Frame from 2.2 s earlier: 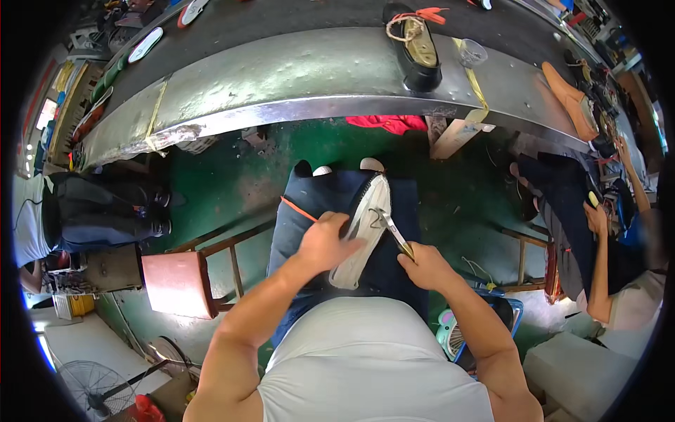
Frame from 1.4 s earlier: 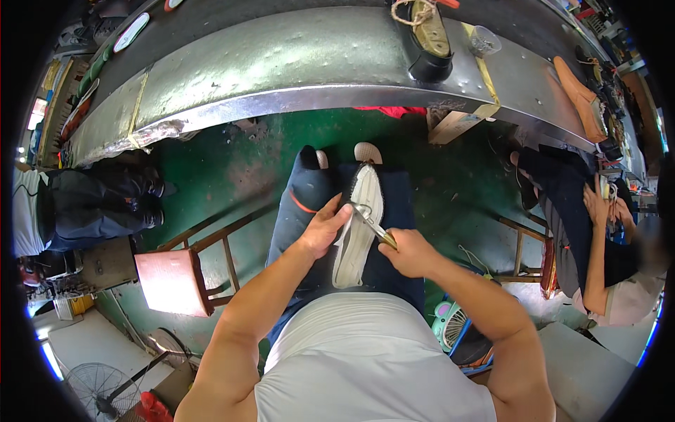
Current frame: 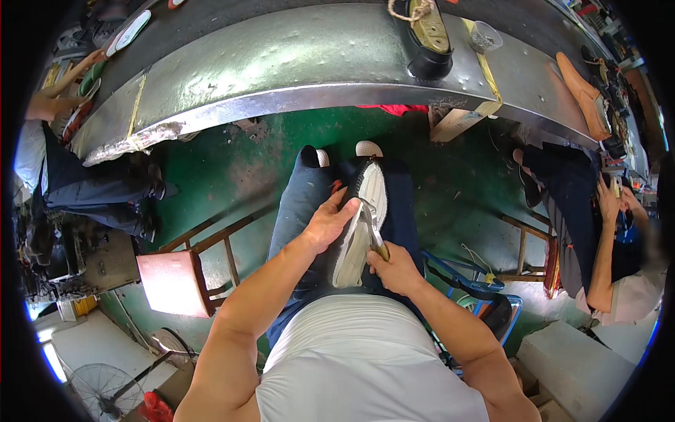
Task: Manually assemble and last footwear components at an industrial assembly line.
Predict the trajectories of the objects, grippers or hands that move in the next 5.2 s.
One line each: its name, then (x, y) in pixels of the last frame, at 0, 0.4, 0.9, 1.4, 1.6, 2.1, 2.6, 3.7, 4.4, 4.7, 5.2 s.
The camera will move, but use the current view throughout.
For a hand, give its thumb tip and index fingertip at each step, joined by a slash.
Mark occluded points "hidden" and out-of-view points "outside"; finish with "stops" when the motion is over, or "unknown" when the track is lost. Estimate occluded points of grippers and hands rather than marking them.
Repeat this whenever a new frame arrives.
metal lasting pliers with yellow handles: (373, 232) (406, 239) (405, 234) (377, 249) (381, 243) (380, 269) (382, 299) (400, 218) (341, 66) (364, 72) (364, 72)
black shoe with orange laces: (356, 224) (359, 226) (357, 228) (358, 232) (358, 227) (365, 229) (365, 231) (360, 229) (358, 233) (349, 232) (335, 234)
left hand: (356, 198)/(354, 188) (369, 204)/(365, 191) (375, 203)/(371, 189) (370, 210)/(356, 204) (367, 212)/(347, 200) (371, 232)/(360, 197) (361, 245)/(340, 199) (351, 228)/(328, 205) (332, 203)/(335, 202) (345, 219)/(337, 219) (367, 226)/(373, 230)
right hand: (369, 254)/(370, 257) (408, 253)/(400, 259) (410, 256)/(414, 255) (397, 258)/(399, 247) (394, 244)/(394, 235) (400, 277)/(403, 263) (402, 306)/(403, 299) (402, 206)/(395, 225) (347, 87)/(358, 72) (366, 259)/(374, 241) (338, 190)/(345, 192)

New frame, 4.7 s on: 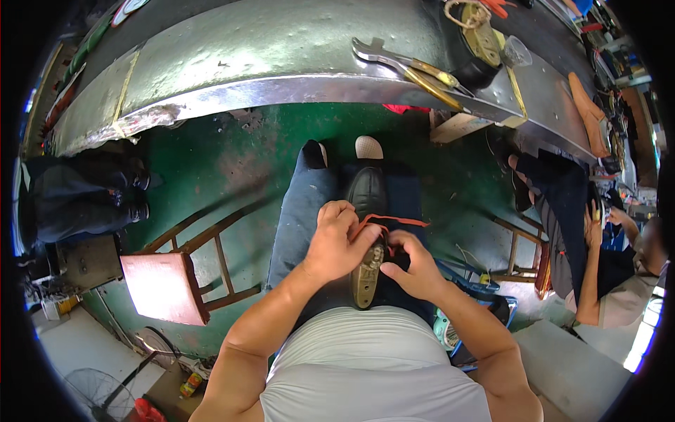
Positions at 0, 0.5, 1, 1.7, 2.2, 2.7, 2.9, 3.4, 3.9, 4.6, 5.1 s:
black shoe with orange laces: (367, 237) (365, 240) (361, 226) (368, 224) (376, 211) (381, 240) (377, 232) (356, 257) outside hidden hidden
black shoe with orange laces and rope loop: (471, 40) (471, 40) (471, 40) (471, 40) (471, 40) (471, 40) (471, 40) (471, 40) (460, 16) (581, 183) (391, 272)
left hand: (365, 224)/(355, 223) (393, 234)/(396, 237) (365, 235)/(364, 226) (349, 233)/(349, 224) (351, 241)/(363, 243) (355, 226)/(358, 224) (337, 243)/(339, 233) (318, 280)/(335, 218) outside (545, 257)/(545, 156) (364, 225)/(391, 223)
right hand: (383, 265)/(391, 247) (375, 197)/(378, 198) (387, 221)/(381, 220) (405, 190)/(396, 193) (393, 196)/(393, 193) (364, 241)/(370, 244) (404, 231)/(409, 229) (467, 134)/(495, 108) (443, 82)/(476, 38) (495, 251)/(527, 149) (383, 303)/(399, 239)

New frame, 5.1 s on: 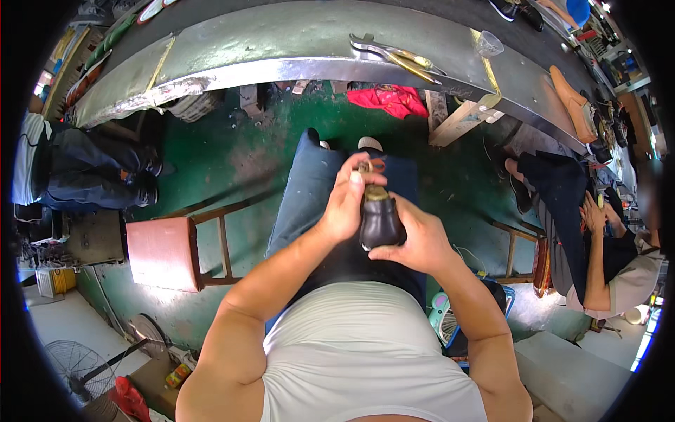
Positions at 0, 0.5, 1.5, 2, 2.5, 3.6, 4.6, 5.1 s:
black shoe with orange laces and rope loop: (378, 211) (369, 203) (361, 188) (359, 212) (373, 209) (399, 111) (453, 23) (463, 7)
orange slip-on shoe with white insole: outside outside outside outside outside outside outside (202, 11)
left hand: (356, 176)/(382, 183) (362, 161)/(378, 180) (337, 180)/(360, 176) (345, 182)/(344, 187) (364, 181)/(365, 185) (353, 105)/(347, 69) outside (170, 37)/(172, 43)
right hand: (372, 256)/(388, 193) (355, 235)/(394, 174) (390, 177)/(363, 176) (370, 173)/(353, 174) (397, 170)/(375, 177) (428, 173)/(417, 111) outside outside

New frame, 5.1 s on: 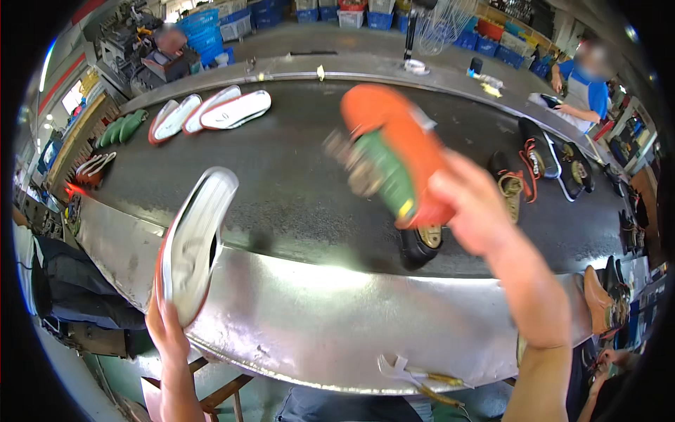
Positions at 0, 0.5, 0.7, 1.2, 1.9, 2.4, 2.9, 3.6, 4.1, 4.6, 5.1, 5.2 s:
metal lasting pliers with yellow handles: (422, 380) (422, 380) (422, 380) (422, 380) (422, 380) (422, 380) (422, 380) (422, 380) (422, 380) (411, 368) (465, 391) (463, 415)
black shoe with orange laces: (420, 241) (420, 241) (445, 195) (514, 266) stops
orange slip-on shoe on green last: (399, 156) (367, 238) (367, 238) (367, 238) (367, 238) (367, 238) (367, 238) (367, 238) (401, 242) outside outside outside
orange slip-on shoe with white insole: (195, 248) (189, 317) stops
left hand: (164, 301)/(168, 286) (226, 395)/(206, 381) (281, 411)/(268, 396) (294, 403)/(293, 401) outside outside outside outside outside/(322, 414) outside (405, 416)/(396, 391) (406, 410)/(400, 385)
right hand: (435, 170)/(419, 154) (410, 243)/(444, 194) (465, 204)/(483, 161) (390, 404)/(397, 397) outside outside outside outside (433, 233)/(445, 213) (427, 394)/(441, 371) (455, 414)/(456, 405) outside

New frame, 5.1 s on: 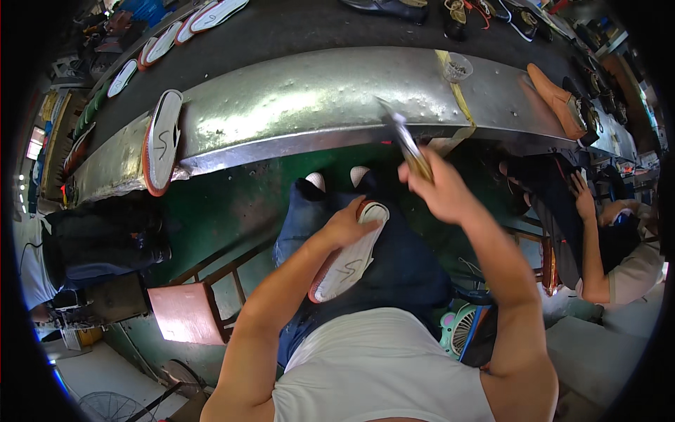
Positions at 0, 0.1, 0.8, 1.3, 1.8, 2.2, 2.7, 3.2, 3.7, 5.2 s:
metal lasting pliers with yellow handles: (409, 148) (428, 193) (343, 228) (316, 243) (319, 234) (329, 234) (328, 198) (382, 321) (349, 216) (403, 235)
orange slip-on shoe on green last: (348, 251) (347, 248) (312, 251) (301, 252) (299, 249) (306, 245) (300, 250) (329, 309) (330, 263) (364, 243)
left hand: (375, 223)/(361, 199) (373, 213)/(363, 192) (301, 226)/(294, 202) (279, 223)/(277, 202) (277, 227)/(275, 198) (284, 214)/(281, 197) (304, 263)/(288, 225) (344, 339)/(332, 315) (343, 287)/(305, 242) (334, 274)/(340, 233)
right hand: (409, 175)/(408, 169) (421, 218)/(418, 211) (342, 259)/(346, 243) (322, 260)/(317, 262) (328, 249)/(330, 239) (340, 253)/(343, 253) (316, 237)/(321, 221) (339, 327)/(339, 295) (340, 250)/(340, 226) (400, 260)/(406, 246)

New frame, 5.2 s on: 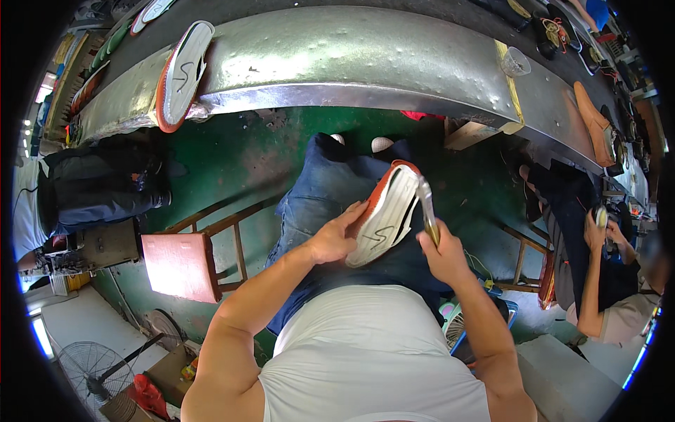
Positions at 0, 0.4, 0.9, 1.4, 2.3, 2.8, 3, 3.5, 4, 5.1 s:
metal lasting pliers with yellow handles: (428, 213) (410, 247) (396, 240) (412, 215) (403, 235) (443, 238) (438, 236) (413, 226) (395, 222) (409, 201)
left hand: (349, 242)/(361, 199) (358, 251)/(365, 205) (360, 207)/(370, 204) (372, 221)/(372, 196) (372, 241)/(353, 201) (388, 220)/(400, 148) (405, 174)/(384, 164) (375, 222)/(376, 212) (368, 196)/(377, 185) (393, 200)/(387, 195)
right hand: (422, 238)/(428, 225) (430, 270)/(426, 241) (410, 259)/(412, 244) (425, 237)/(424, 216) (407, 248)/(411, 241) (432, 256)/(429, 248) (426, 260)/(428, 248) (426, 246)/(427, 217) (402, 242)/(406, 238) (420, 209)/(423, 215)

